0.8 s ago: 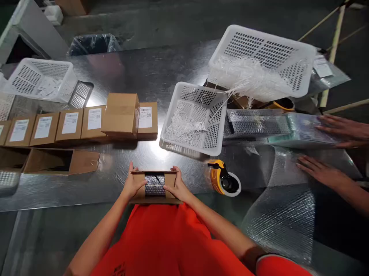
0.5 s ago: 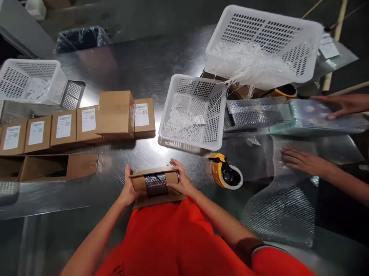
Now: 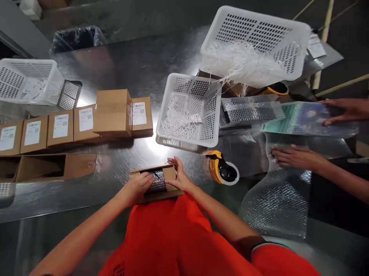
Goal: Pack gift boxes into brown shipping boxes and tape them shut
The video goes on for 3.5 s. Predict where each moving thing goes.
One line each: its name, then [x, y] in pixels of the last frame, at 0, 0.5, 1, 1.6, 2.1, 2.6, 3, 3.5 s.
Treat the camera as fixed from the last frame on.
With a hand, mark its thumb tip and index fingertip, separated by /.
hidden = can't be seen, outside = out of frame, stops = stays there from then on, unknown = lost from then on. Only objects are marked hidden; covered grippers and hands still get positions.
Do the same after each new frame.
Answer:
brown cardboard shipping box: [156, 184] [156, 183] [154, 185] [154, 185] [155, 179] [155, 181] [151, 182] [152, 177]
left hand: [146, 187]/[154, 183] [156, 181]/[159, 172] [139, 176]/[131, 164] [142, 186]/[144, 179] [150, 185]/[148, 177] [150, 195]/[152, 172] [149, 192]/[149, 169] [150, 170]/[146, 171]
right hand: [164, 182]/[173, 157] [164, 182]/[171, 158] [163, 181]/[168, 163] [164, 180]/[170, 179] [162, 177]/[168, 178] [161, 175]/[165, 178] [153, 172]/[152, 170] [156, 171]/[155, 170]

